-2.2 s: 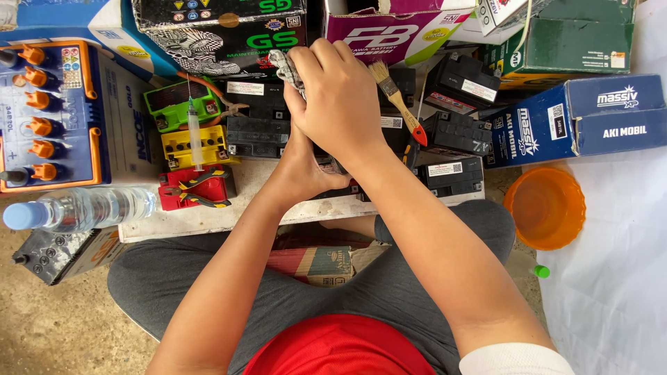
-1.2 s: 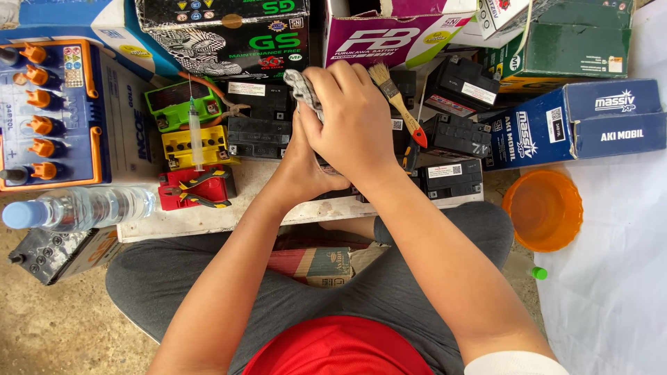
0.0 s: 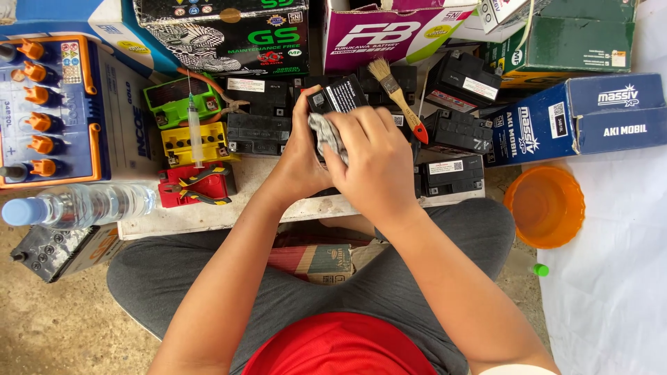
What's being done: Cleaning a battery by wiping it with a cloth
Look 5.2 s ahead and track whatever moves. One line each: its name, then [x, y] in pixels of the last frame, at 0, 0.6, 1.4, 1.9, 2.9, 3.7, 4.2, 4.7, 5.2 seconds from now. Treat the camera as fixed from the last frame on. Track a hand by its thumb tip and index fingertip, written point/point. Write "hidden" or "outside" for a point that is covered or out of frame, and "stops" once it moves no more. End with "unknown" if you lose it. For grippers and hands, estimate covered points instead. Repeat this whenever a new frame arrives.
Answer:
grey patterned cloth: [327, 136] [340, 162] [329, 161] [318, 130] [344, 93] [348, 138] [305, 93] [327, 128] [291, 87]
left hand: [356, 172]/[313, 90] [358, 175]/[315, 86] [354, 171]/[312, 85] [358, 172]/[313, 94] [352, 173]/[314, 89] [350, 172]/[313, 85] [355, 174]/[312, 94] [358, 174]/[313, 87] [357, 166]/[325, 110]
right hand: [328, 142]/[330, 117] [339, 166]/[337, 142] [337, 162]/[328, 145] [323, 134]/[321, 113] [348, 100]/[351, 78] [352, 144]/[351, 121] [313, 106]/[311, 78] [334, 136]/[330, 115] [306, 102]/[298, 70]

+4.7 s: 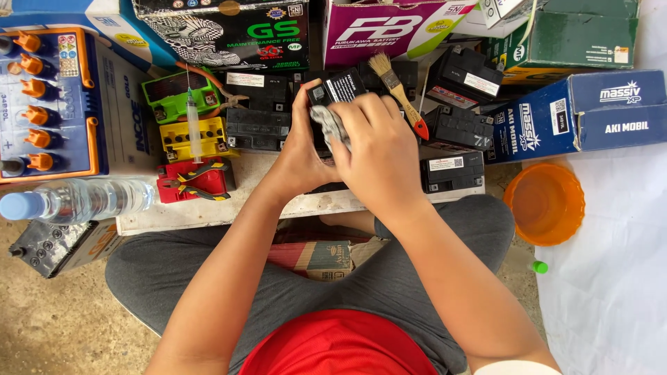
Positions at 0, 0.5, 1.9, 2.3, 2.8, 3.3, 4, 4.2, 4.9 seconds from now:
grey patterned cloth: [329, 124] [293, 82] [284, 98] [297, 153] [319, 65] [349, 137] [348, 64] [374, 118] [351, 94]
left hand: [360, 170]/[315, 82] [359, 163]/[327, 105] [356, 165]/[329, 94] [353, 169]/[317, 85] [354, 170]/[313, 84] [351, 169]/[316, 80] [357, 167]/[322, 83] [354, 170]/[319, 80] [354, 169]/[318, 78]
right hand: [336, 132]/[333, 111] [308, 97]/[301, 64] [309, 114]/[294, 86] [306, 150]/[293, 135] [323, 73]/[322, 44] [354, 142]/[348, 119] [343, 72]/[348, 49] [369, 118]/[369, 98] [350, 100]/[352, 77]

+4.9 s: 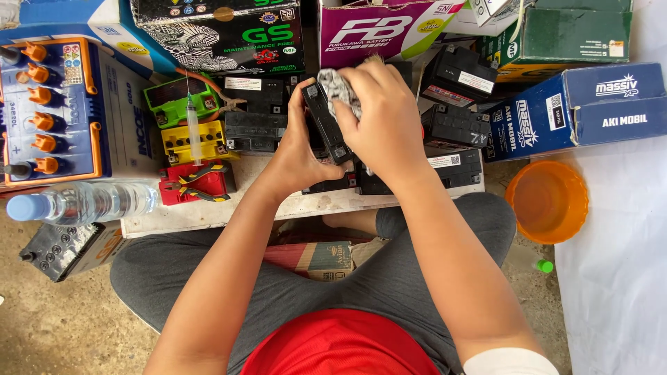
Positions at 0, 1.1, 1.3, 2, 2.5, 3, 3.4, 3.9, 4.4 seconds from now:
grey patterned cloth: [340, 93] [373, 139] [367, 137] [357, 98] [353, 86] [342, 107] [338, 156] [313, 100] [363, 150]
left hand: [347, 167]/[309, 78] [349, 172]/[309, 74] [341, 175]/[306, 80] [336, 145]/[300, 65] [348, 167]/[299, 72] [318, 158]/[315, 81] [328, 151]/[313, 65] [340, 141]/[308, 69] [343, 152]/[310, 65]
right hand: [340, 98]/[340, 76] [368, 133]/[370, 117] [360, 132]/[362, 117] [349, 92]/[351, 75] [345, 74]/[348, 60] [336, 113]/[339, 92] [331, 159]/[330, 144] [314, 103]/[311, 79] [355, 147]/[363, 128]

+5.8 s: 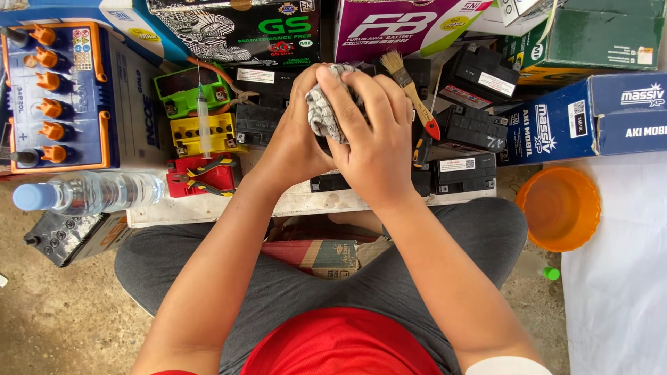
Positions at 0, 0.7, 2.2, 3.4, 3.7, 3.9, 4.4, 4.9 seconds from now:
grey patterned cloth: [329, 106] [339, 114] [349, 144] [345, 125] [349, 135] [360, 168] [351, 120] [356, 127]
left hand: [360, 137]/[325, 69] [353, 146]/[329, 71] [356, 141]/[332, 74] [365, 155]/[335, 81] [363, 154]/[332, 78] [359, 149]/[335, 79] [364, 152]/[337, 78] [365, 154]/[336, 73]
right hand: [332, 106]/[325, 75] [348, 124]/[336, 91] [342, 149]/[345, 123] [349, 129]/[342, 102] [350, 142]/[349, 116] [361, 176]/[354, 150] [355, 130]/[349, 101] [357, 132]/[357, 108]

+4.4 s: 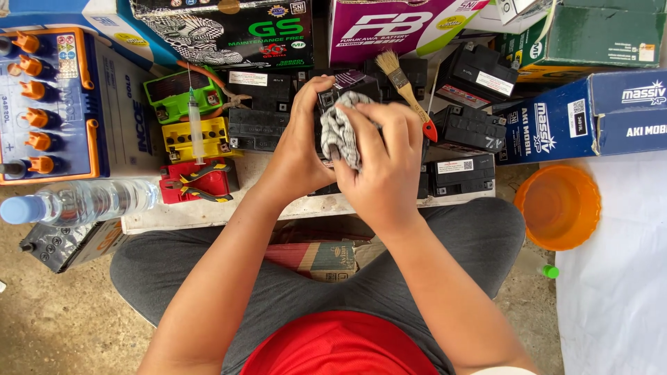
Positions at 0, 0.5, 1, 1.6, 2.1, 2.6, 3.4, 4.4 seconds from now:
grey patterned cloth: [343, 128] [349, 135] [342, 97] [339, 92] [338, 91] [339, 118] [339, 114] [365, 87]
left hand: [359, 157]/[329, 84] [360, 160]/[328, 79] [358, 155]/[326, 71] [350, 147]/[322, 69] [350, 149]/[322, 67] [348, 156]/[325, 61] [349, 157]/[327, 68] [349, 160]/[335, 64]
right hand: [347, 138]/[341, 110] [350, 140]/[349, 116] [343, 110]/[351, 77] [342, 105]/[348, 72] [343, 107]/[345, 70] [345, 131]/[340, 102] [341, 134]/[334, 92] [359, 105]/[363, 64]

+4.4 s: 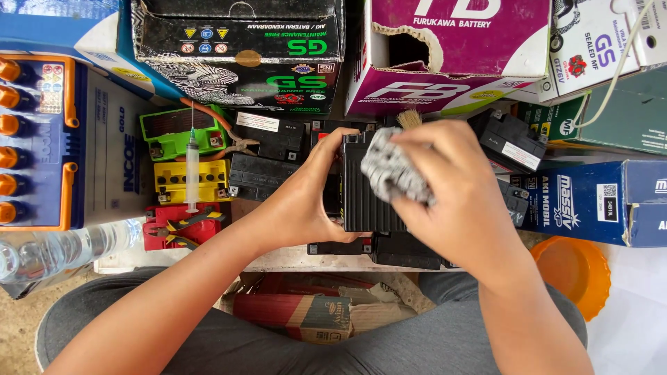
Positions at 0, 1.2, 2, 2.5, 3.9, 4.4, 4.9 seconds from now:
grey patterned cloth: [394, 168] [367, 214] [363, 230] [366, 237] [364, 197] [395, 160] [402, 164]
right hand: [384, 185]/[395, 143] [378, 228]/[360, 196] [379, 239]/[356, 206] [378, 251]/[351, 222] [382, 219]/[366, 177] [391, 166]/[399, 135] [399, 176]/[400, 141]

